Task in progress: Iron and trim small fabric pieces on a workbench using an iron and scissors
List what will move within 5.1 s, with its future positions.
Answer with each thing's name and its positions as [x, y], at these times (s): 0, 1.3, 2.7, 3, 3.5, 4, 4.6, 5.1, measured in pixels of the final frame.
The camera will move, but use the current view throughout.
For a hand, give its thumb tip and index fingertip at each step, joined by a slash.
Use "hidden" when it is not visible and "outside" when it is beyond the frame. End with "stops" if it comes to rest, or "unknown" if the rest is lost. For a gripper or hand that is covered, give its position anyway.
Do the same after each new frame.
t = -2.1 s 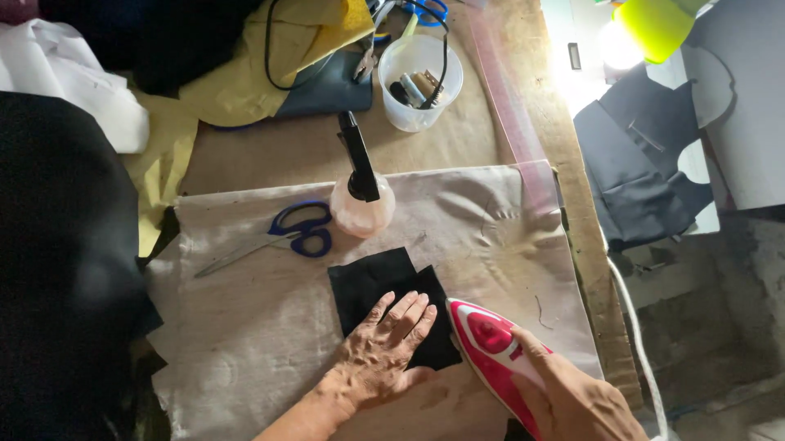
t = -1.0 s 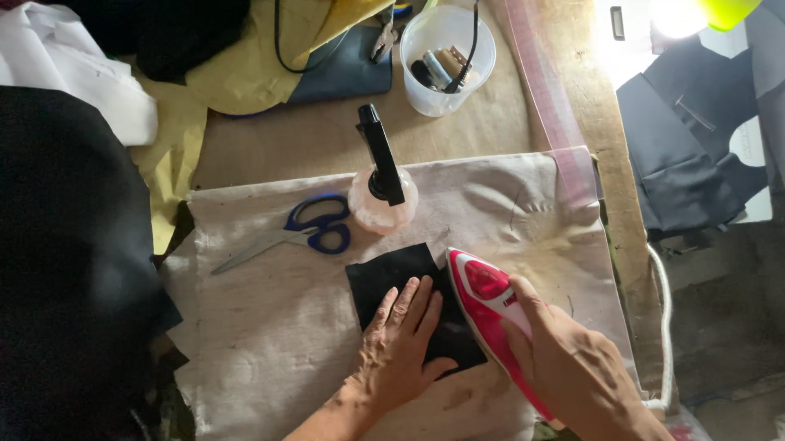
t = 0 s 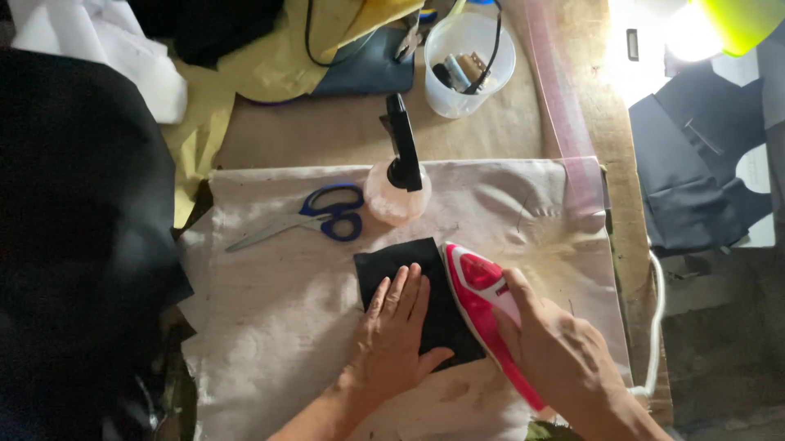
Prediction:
pink and white iron: [497, 314] [438, 336] [502, 323] [501, 323] [513, 334] [526, 349] [520, 334] [530, 353]
left hand: [453, 354]/[427, 281] outside/[249, 400] [449, 334]/[418, 274] stops
right hand: [495, 319]/[508, 278] [434, 358]/[420, 307] [496, 319]/[507, 278] [497, 316]/[505, 272] [507, 333]/[513, 288] [527, 361]/[523, 305] [527, 336]/[520, 280] [542, 359]/[526, 302]

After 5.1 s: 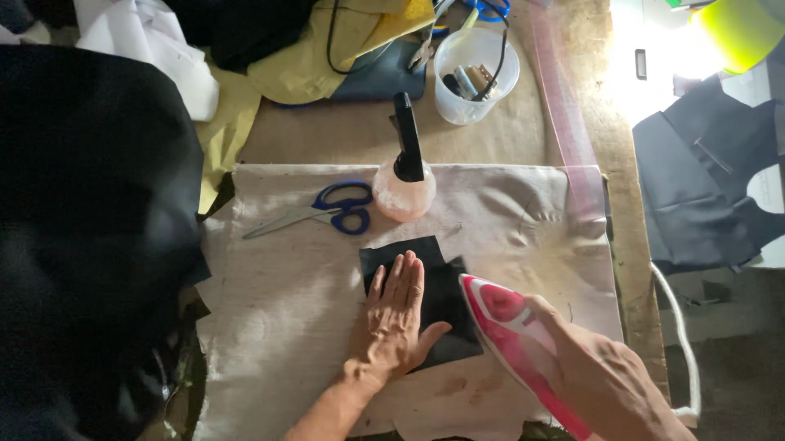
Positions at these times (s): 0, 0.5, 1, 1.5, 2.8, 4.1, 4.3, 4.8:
pink and white iron: [522, 345] [450, 296] [442, 350] [507, 355] [487, 306] [497, 318] [502, 326] [509, 342]
left hand: [447, 323]/[418, 263] [340, 348]/[298, 273] [298, 427]/[261, 334] [434, 333]/[406, 278] [422, 317]/[390, 262] [440, 311]/[415, 253] stops
right hand: [534, 351]/[521, 296] [441, 295]/[439, 258] [426, 372]/[416, 328] [505, 347]/[506, 305] [475, 298]/[490, 259] [487, 306]/[499, 269] [492, 311]/[503, 277] [503, 334]/[516, 294]

